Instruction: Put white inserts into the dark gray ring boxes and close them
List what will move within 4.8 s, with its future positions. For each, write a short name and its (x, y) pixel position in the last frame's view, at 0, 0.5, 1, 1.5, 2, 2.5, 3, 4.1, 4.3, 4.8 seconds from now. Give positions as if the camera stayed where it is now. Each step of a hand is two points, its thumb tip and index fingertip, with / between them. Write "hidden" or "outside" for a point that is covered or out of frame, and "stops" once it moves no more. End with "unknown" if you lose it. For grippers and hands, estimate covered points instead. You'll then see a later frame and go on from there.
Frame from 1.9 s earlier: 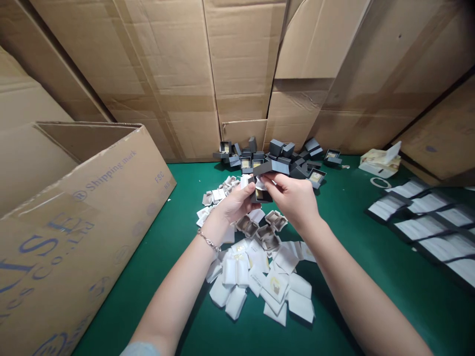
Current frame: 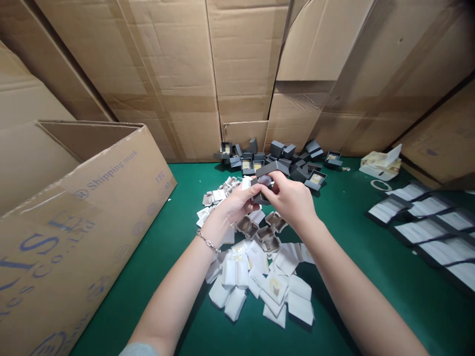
dark gray ring box: (267, 179) (265, 180) (266, 179) (267, 180) (263, 187) (269, 181) (266, 173) (240, 166) stops
left hand: (263, 184)/(264, 184) (263, 184)/(262, 187) (260, 181)/(261, 187) (264, 182)/(263, 187) (264, 184)/(263, 187) (249, 173)/(261, 184) (267, 194)/(267, 181) (236, 168)/(262, 174) (239, 167)/(265, 169) (236, 166)/(263, 166)
right hand: (262, 186)/(266, 183) (266, 189)/(266, 184) (263, 184)/(264, 179) (267, 188)/(269, 184) (273, 177)/(271, 179) (281, 172)/(277, 177) (275, 172)/(272, 170) (256, 185)/(266, 166) (250, 194)/(261, 164) (252, 195)/(258, 165)

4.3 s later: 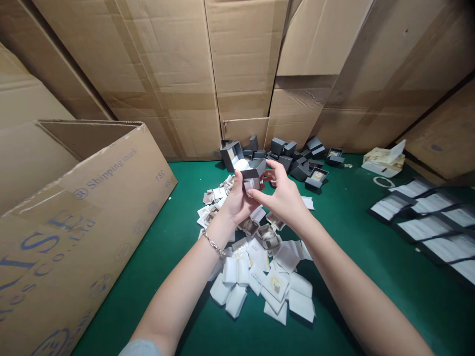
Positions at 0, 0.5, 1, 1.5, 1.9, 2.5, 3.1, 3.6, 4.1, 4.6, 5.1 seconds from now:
dark gray ring box: (240, 164) (241, 162) (237, 162) (242, 163) (252, 168) (263, 171) (262, 173) (263, 176) (264, 174) (259, 173) (260, 177)
white ring cushion insert: (252, 185) (255, 184) (268, 178) (279, 175) (282, 173) (281, 172) (274, 172) (270, 176) (268, 180) (265, 181) hidden
left hand: (238, 165)/(265, 166) (236, 164)/(263, 163) (236, 165)/(252, 167) (240, 168)/(250, 171) (246, 168)/(262, 173) (255, 172)/(270, 179) (253, 171)/(268, 183) (254, 172)/(268, 183) (257, 174)/(268, 185) (269, 190)/(266, 179) (268, 193)/(268, 184)
right hand: (250, 191)/(261, 162) (252, 192)/(258, 163) (272, 188)/(267, 159) (283, 184)/(276, 160) (281, 184)/(281, 154) (282, 175)/(281, 158) (273, 178)/(275, 160) (270, 186)/(268, 169) (266, 187)/(262, 177) (270, 184)/(260, 174) (265, 185)/(262, 191)

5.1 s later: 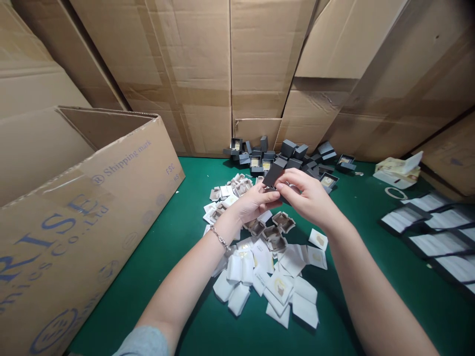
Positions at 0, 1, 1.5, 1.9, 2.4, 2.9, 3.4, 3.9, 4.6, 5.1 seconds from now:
dark gray ring box: (274, 177) (271, 172) (268, 173) (270, 174) (268, 173) (264, 169) (264, 168) (269, 171) (269, 172) (266, 170)
white ring cushion insert: hidden hidden (276, 181) (273, 182) (272, 181) (263, 173) (264, 174) (268, 177) (273, 182) (271, 180)
left hand: (283, 194)/(281, 185) (283, 193)/(277, 176) (273, 180)/(272, 179) (277, 181)/(275, 179) (277, 182)/(273, 176) (261, 170)/(267, 175) (258, 170)/(272, 177) (266, 177)/(276, 180) (265, 177)/(274, 185) (263, 178)/(274, 181)
right hand: (279, 185)/(275, 192) (277, 182)/(278, 183) (287, 179)/(276, 177) (277, 183)/(275, 180) (277, 183)/(274, 182) (266, 192)/(262, 175) (275, 190)/(262, 179) (272, 190)/(259, 177) (275, 187)/(268, 183) (277, 186)/(268, 178)

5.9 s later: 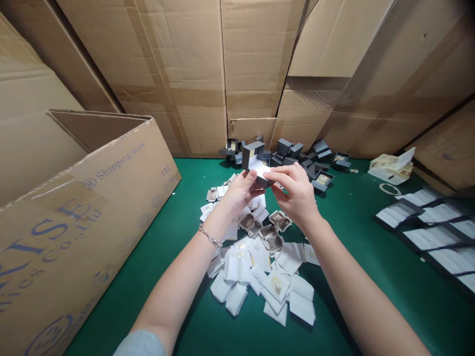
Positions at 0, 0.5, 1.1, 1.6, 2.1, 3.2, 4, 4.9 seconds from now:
dark gray ring box: (255, 163) (246, 173) (234, 170) (242, 174) (242, 173) (256, 181) (267, 191) (271, 193)
white ring cushion insert: (262, 171) (249, 181) (238, 175) (243, 181) (244, 179) (260, 191) (270, 199) (274, 205)
left hand: (255, 168)/(261, 173) (248, 168)/(246, 165) (237, 163)/(236, 161) (247, 171)/(246, 171) (248, 171)/(247, 174) (263, 184)/(259, 176) (274, 191)/(273, 183) (280, 200)/(275, 187)
right hand: (276, 182)/(264, 178) (264, 191)/(259, 180) (239, 223)/(235, 217) (238, 227)/(237, 217) (243, 214)/(239, 220) (274, 179)/(266, 174) (275, 182)/(263, 181) (269, 182)/(265, 176)

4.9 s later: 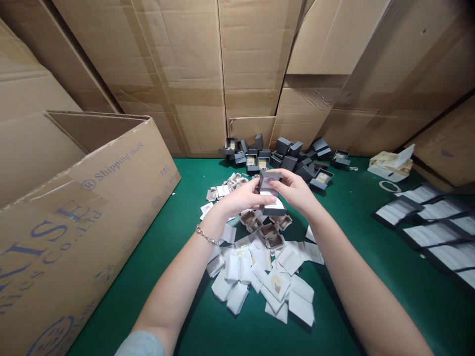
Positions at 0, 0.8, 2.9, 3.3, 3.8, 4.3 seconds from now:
dark gray ring box: (271, 192) (287, 190) hidden (389, 202) stops
white ring cushion insert: (274, 204) (287, 202) hidden (385, 205) stops
white lid insert: (270, 181) (285, 185) hidden (400, 197) stops
dark gray ring box: (321, 180) (321, 180) (321, 180) (324, 180) (305, 185) (266, 174)
right hand: (269, 181)/(264, 175) (282, 179)/(281, 179) (367, 202)/(373, 203) (319, 181)/(322, 181) (299, 192)/(303, 194) (274, 195)/(267, 195)

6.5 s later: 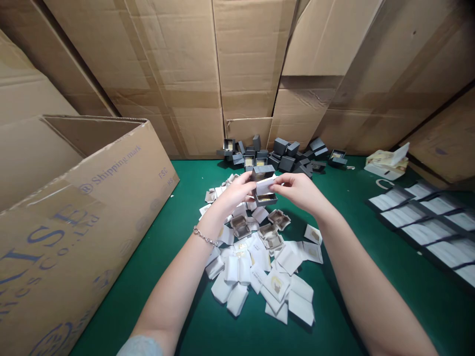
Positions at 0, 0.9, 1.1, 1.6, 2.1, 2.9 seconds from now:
flat white liner piece: (266, 185) (268, 194) (268, 195) (266, 195) (267, 193) (268, 189)
left hand: (260, 184)/(264, 178) (260, 190)/(266, 179) (260, 190)/(266, 180) (260, 191)/(268, 180) (260, 193)/(269, 183) (268, 193)/(265, 168)

